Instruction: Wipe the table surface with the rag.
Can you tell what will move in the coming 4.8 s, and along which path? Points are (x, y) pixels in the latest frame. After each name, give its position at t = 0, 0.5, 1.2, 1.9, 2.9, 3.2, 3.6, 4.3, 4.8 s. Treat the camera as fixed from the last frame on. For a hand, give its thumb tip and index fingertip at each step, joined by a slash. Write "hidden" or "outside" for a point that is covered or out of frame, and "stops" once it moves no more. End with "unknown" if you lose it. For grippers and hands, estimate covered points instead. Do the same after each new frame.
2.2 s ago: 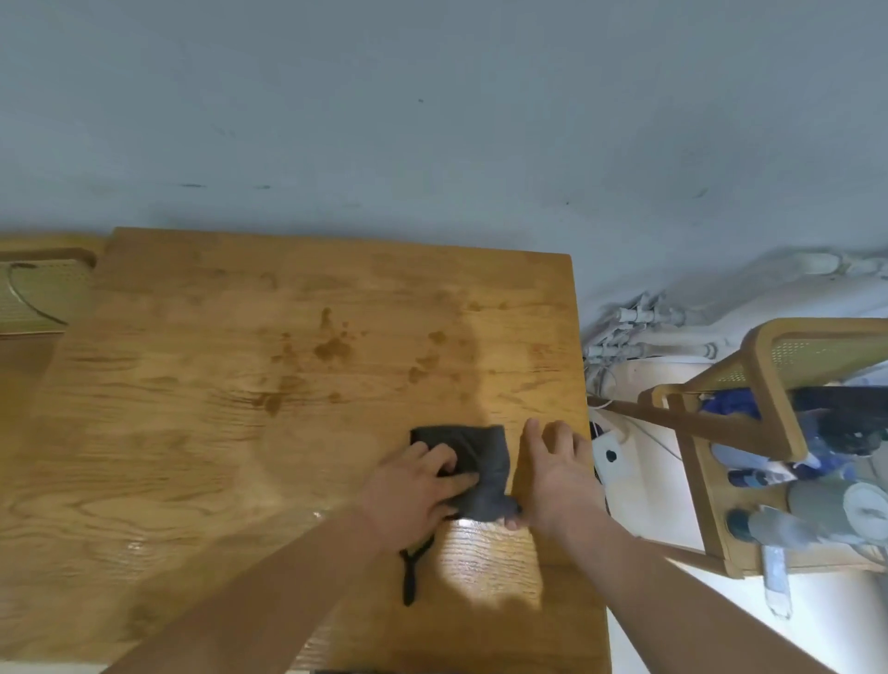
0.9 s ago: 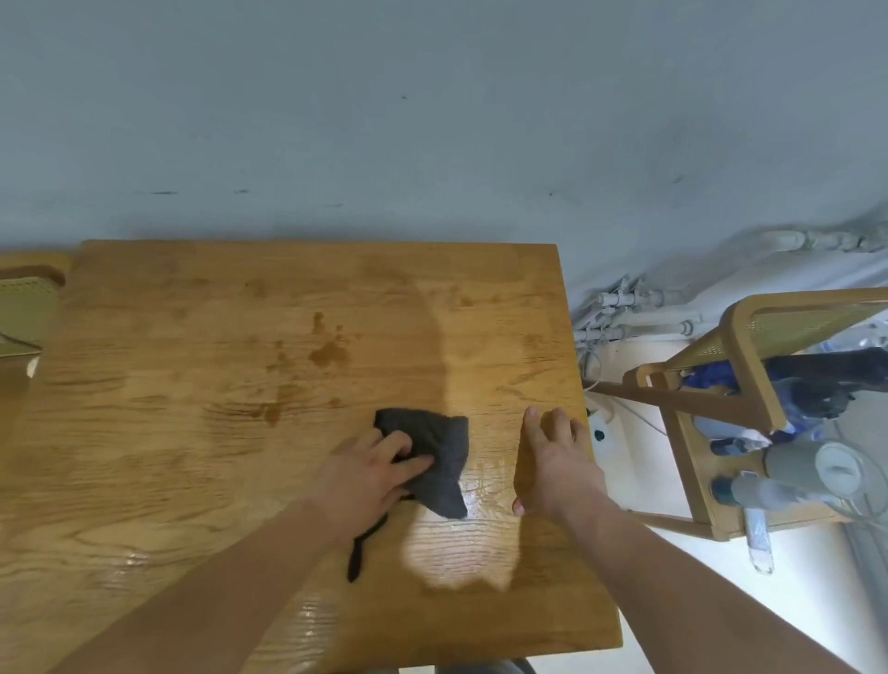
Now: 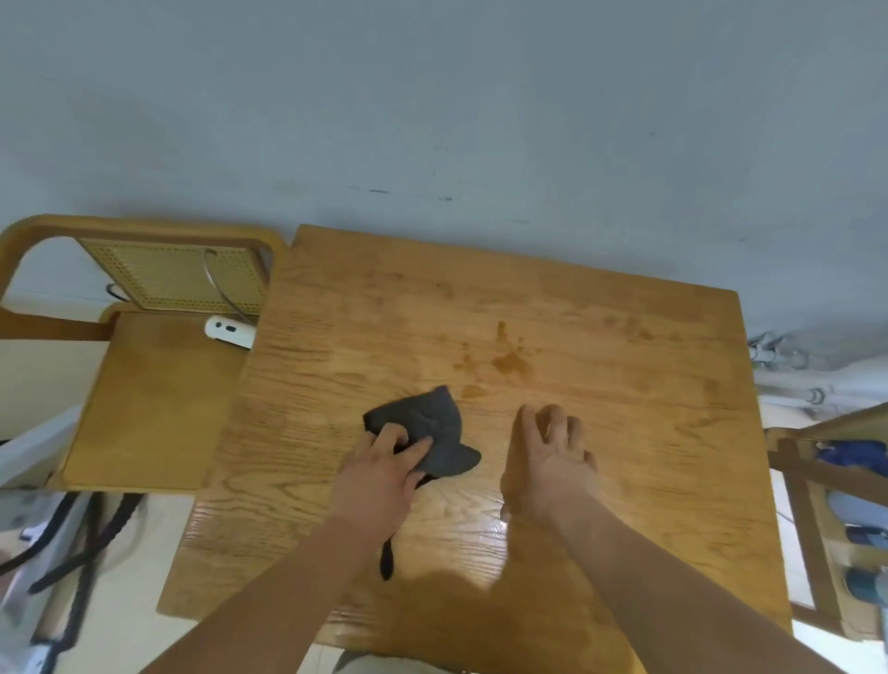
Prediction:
dark gray rag with green trim: (420, 432) (430, 384) (426, 371) (443, 366) (468, 289) (492, 343) (494, 344) (473, 412) (389, 354)
left hand: (425, 470)/(431, 439) (451, 412)/(443, 383) (435, 400)/(430, 371) (435, 394)/(441, 366) (482, 314)/(473, 290) (485, 365)/(494, 341) (491, 365)/(498, 343) (460, 430)/(478, 414) (375, 374)/(390, 351)
right hand: (501, 510)/(531, 402) (502, 503)/(526, 396) (504, 500)/(525, 395) (528, 436)/(562, 344) (532, 430)/(568, 341) (527, 429)/(564, 339) (529, 433)/(563, 342) (537, 413)/(561, 347) (466, 357)/(466, 281)

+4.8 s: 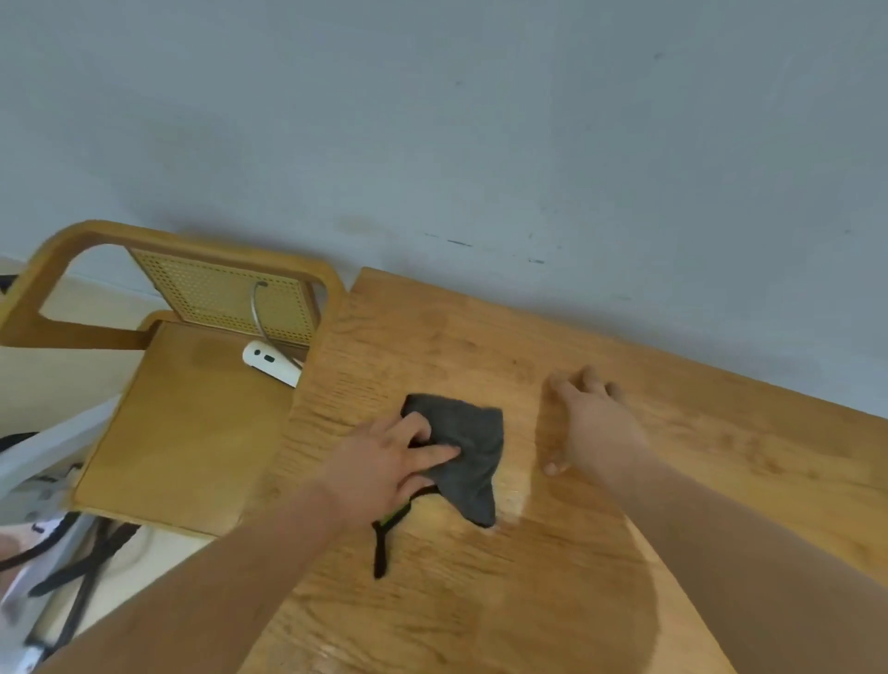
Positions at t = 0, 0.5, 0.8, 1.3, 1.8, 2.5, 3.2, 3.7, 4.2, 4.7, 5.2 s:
dark gray rag with green trim: (451, 452) (497, 360) (410, 320) (507, 332) (671, 438) (832, 495) (857, 405) (780, 377) (720, 440) (808, 502) outside
left hand: (432, 477)/(452, 446) (502, 396)/(510, 364) (432, 342)/(411, 318) (532, 353)/(511, 326) (677, 473)/(665, 429) (840, 529)/(839, 482) (871, 436)/(868, 400) (793, 405)/(774, 373) (749, 477)/(721, 433) (839, 545)/(813, 494) outside
right hand: (546, 470)/(553, 368) (549, 465)/(553, 369) (557, 466)/(553, 371) (654, 460)/(656, 420) (819, 583)/(845, 523) (852, 616)/(878, 533) (839, 594)/(885, 510) (842, 599)/outside (840, 606)/(886, 520) outside outside

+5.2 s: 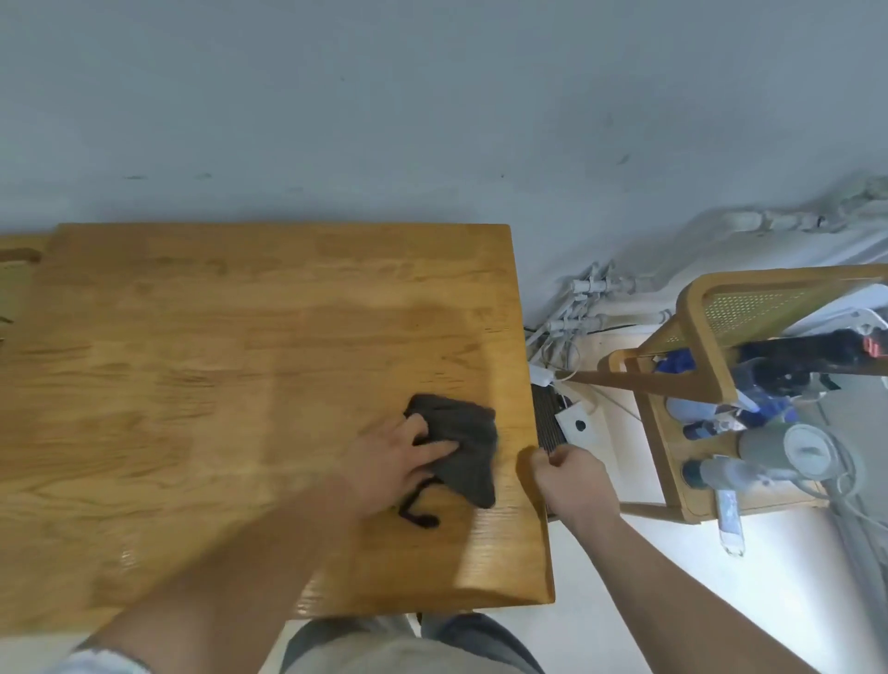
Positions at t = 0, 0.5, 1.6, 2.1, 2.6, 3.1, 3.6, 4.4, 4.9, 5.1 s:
dark gray rag with green trim: (452, 443) (444, 424) (412, 623) (443, 624) (432, 539) (448, 485) (406, 509) (398, 514) (407, 425) (490, 445)
left hand: (434, 469)/(451, 441) (461, 472)/(455, 422) outside/(408, 656) (428, 635)/(427, 600) (416, 603)/(458, 566) (477, 532)/(492, 472) (429, 540)/(438, 496) (444, 553)/(436, 490) (440, 454)/(441, 403) (490, 485)/(528, 444)
right hand: (537, 451)/(541, 481) (546, 527)/(541, 528) (464, 597)/(459, 602) (475, 616)/(479, 586) (512, 566)/(532, 536) (564, 544)/(549, 543) (537, 533)/(534, 545) (541, 516)/(543, 522) (549, 478)/(545, 486) (556, 432)/(544, 438)

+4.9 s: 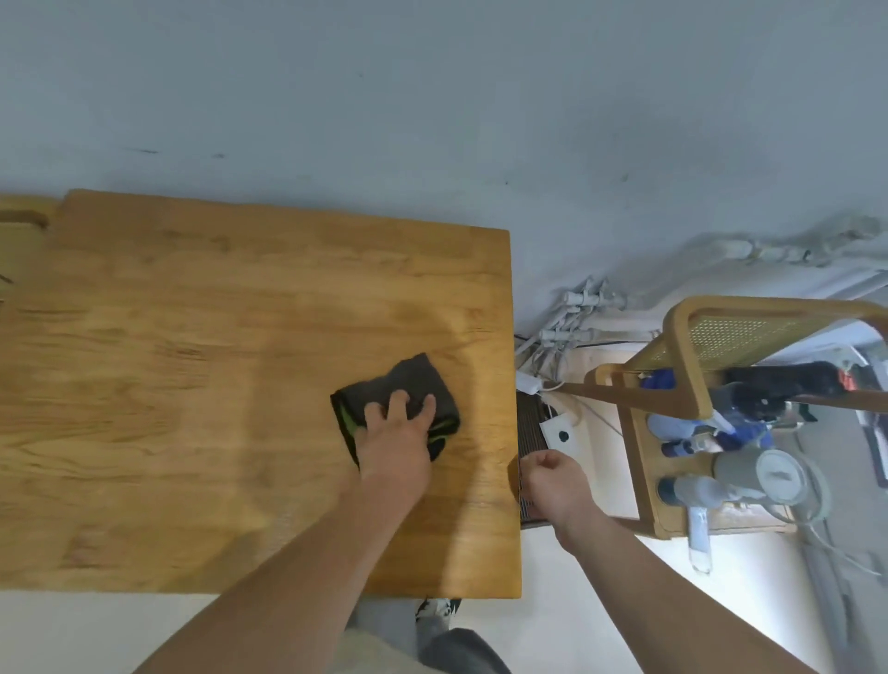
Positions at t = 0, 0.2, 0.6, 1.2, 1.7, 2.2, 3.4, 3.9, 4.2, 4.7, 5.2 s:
dark gray rag with green trim: (395, 407) (473, 433) (434, 356) (477, 332) (472, 239) (321, 239) (261, 432) (217, 493) (297, 497) (226, 471) (272, 439)
left hand: (424, 437)/(430, 389) (469, 470)/(509, 435) (442, 396)/(470, 351) (463, 353)/(494, 346) (479, 252)/(497, 237) (347, 248)/(341, 228) (290, 454)/(294, 415) (237, 522)/(247, 478) (313, 534)/(338, 490) (166, 435)/(205, 408) (152, 435)/(178, 371)
right hand: (526, 467)/(521, 475) (537, 426)/(525, 431) (517, 394)/(528, 381) (516, 343)/(520, 328) (477, 323)/(511, 290) (480, 322)/(520, 277) (425, 487)/(415, 486) (361, 504)/(358, 524) (332, 478)/(329, 476) (191, 490)/(236, 437) (234, 452)/(283, 417)

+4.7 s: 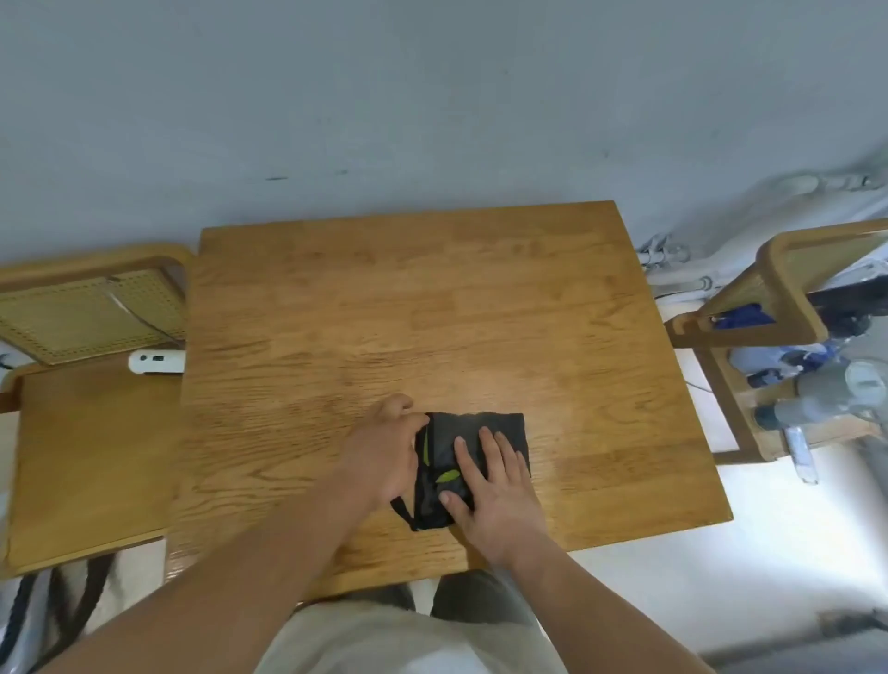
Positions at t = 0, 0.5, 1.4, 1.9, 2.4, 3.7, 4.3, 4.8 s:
dark gray rag with green trim: (469, 463) (496, 427) (468, 350) (456, 318) (488, 225) (357, 304) (435, 217) (343, 249)
left hand: (409, 440)/(427, 410) (388, 443)/(384, 383) (385, 370)/(386, 300) (379, 366)/(383, 294) (386, 362)/(384, 292) (273, 355)/(272, 278) (282, 355)/(286, 279) (284, 347)/(282, 278)
right hand: (447, 485)/(461, 432) (469, 444)/(494, 406) (451, 369)/(455, 326) (448, 346)/(436, 309) (465, 240)/(471, 210) (342, 318)/(344, 281) (409, 223)/(426, 199) (314, 265)/(333, 232)

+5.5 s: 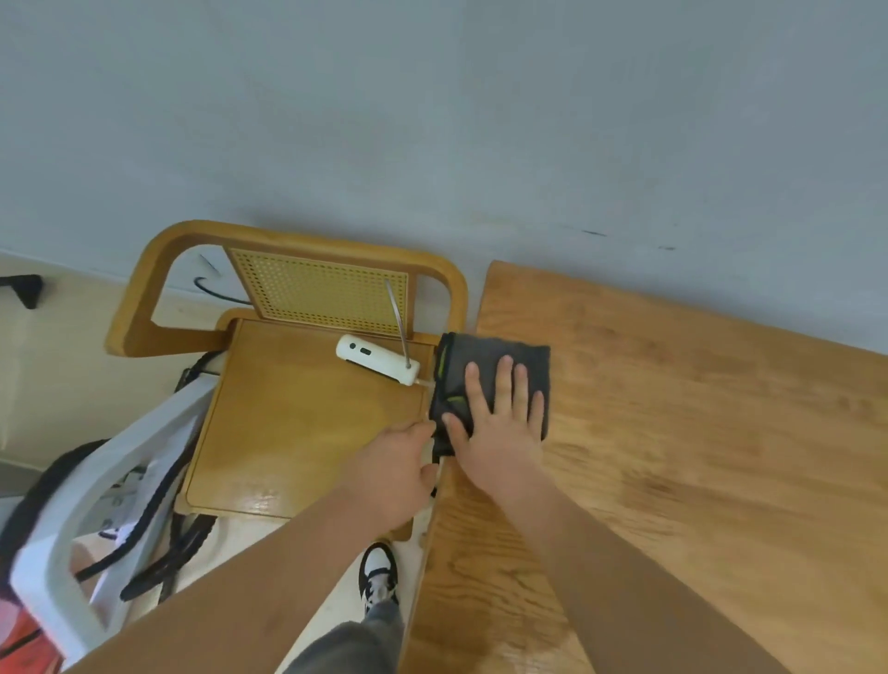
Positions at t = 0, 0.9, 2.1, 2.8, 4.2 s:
dark gray rag with green trim: (491, 391) (460, 574) outside outside outside
left hand: (431, 462)/(437, 421) (392, 622)/(391, 558) outside outside outside/(399, 656)
right hand: (449, 414)/(473, 367) (420, 628)/(436, 552) outside outside/(557, 635) (530, 643)/(494, 505)

